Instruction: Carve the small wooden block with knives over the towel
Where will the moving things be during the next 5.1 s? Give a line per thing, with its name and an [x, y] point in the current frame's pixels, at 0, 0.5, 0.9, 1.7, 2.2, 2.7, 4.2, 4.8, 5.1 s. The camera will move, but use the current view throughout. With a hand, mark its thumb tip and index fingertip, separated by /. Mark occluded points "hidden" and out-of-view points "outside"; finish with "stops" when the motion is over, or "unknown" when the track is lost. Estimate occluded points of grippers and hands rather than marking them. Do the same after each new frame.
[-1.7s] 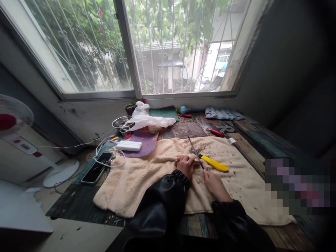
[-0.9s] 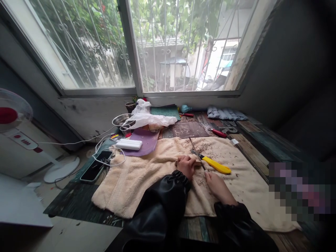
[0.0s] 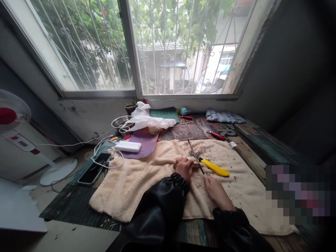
thin saw blade with wrapped handle: [199, 163] [201, 167] [200, 166] [200, 162] [201, 161] [201, 167] [203, 170] stops
left hand: [193, 166]/[194, 164] [192, 165]/[193, 163] [192, 165]/[193, 163] [188, 165]/[187, 158] [186, 161]/[188, 157] [192, 166]/[192, 162] [198, 169]/[197, 169] stops
right hand: [205, 177]/[203, 184] [208, 181]/[207, 188] [207, 182]/[205, 188] [209, 178]/[207, 184] [210, 181]/[207, 180] [211, 186]/[211, 195] [213, 189]/[212, 200] [214, 191]/[213, 200] [215, 192]/[214, 198]

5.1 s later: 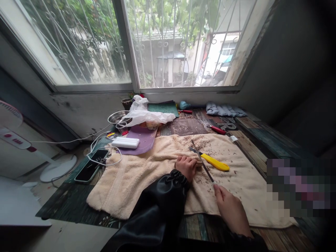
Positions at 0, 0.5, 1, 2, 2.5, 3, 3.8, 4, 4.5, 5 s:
small wooden block: [192, 164] [192, 164] [191, 164] [193, 164] [197, 162] [198, 165] [192, 158] [192, 160] [184, 159] [189, 158]
thin saw blade with wrapped handle: [204, 166] [206, 167] [208, 168] [207, 167] [210, 165] [210, 163] [236, 156] [233, 159] [230, 159] [221, 161]
left hand: [197, 165]/[197, 164] [198, 165]/[197, 165] [198, 165]/[198, 164] [195, 166]/[194, 163] [197, 167]/[197, 160] [201, 169]/[200, 170] [191, 164]/[190, 150] [192, 167]/[190, 151] [182, 151]/[195, 157] [192, 163]/[191, 157]
right hand: [215, 187]/[214, 193] [217, 186]/[220, 198] [220, 181]/[225, 195] [221, 188]/[220, 196] [225, 191]/[224, 192] [225, 191]/[226, 191] [244, 192]/[242, 195] [241, 193]/[239, 197] [239, 193]/[237, 199] [234, 195]/[232, 202]

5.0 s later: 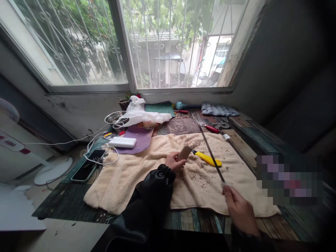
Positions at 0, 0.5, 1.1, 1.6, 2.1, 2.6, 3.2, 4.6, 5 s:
small wooden block: [183, 155] [189, 162] stops
thin saw blade with wrapped handle: [213, 157] [202, 164] stops
left hand: [186, 160]/[185, 155] [188, 166]/[190, 157] [187, 166]/[191, 159] [186, 165]/[190, 159] [187, 165]/[190, 159] [187, 165]/[190, 160] [187, 165]/[190, 160] [195, 163]/[193, 162] [194, 162]/[193, 162]
right hand: [224, 188]/[222, 195] [213, 186]/[211, 195] [211, 185]/[208, 193] [211, 185]/[208, 193] [210, 185]/[208, 193] [210, 184]/[207, 192] [209, 185]/[207, 192] [207, 181]/[204, 185] [207, 180]/[204, 186]

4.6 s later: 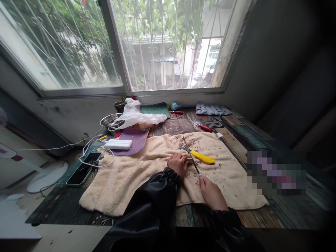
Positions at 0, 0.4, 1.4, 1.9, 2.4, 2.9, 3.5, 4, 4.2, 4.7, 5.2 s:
right hand: [201, 178]/[199, 182] [201, 177]/[199, 183] [200, 176]/[198, 182] [198, 175]/[197, 179] [197, 172]/[196, 177] [197, 172]/[196, 177] [199, 177]/[198, 183] [199, 179]/[197, 184] [199, 178]/[198, 184] stops

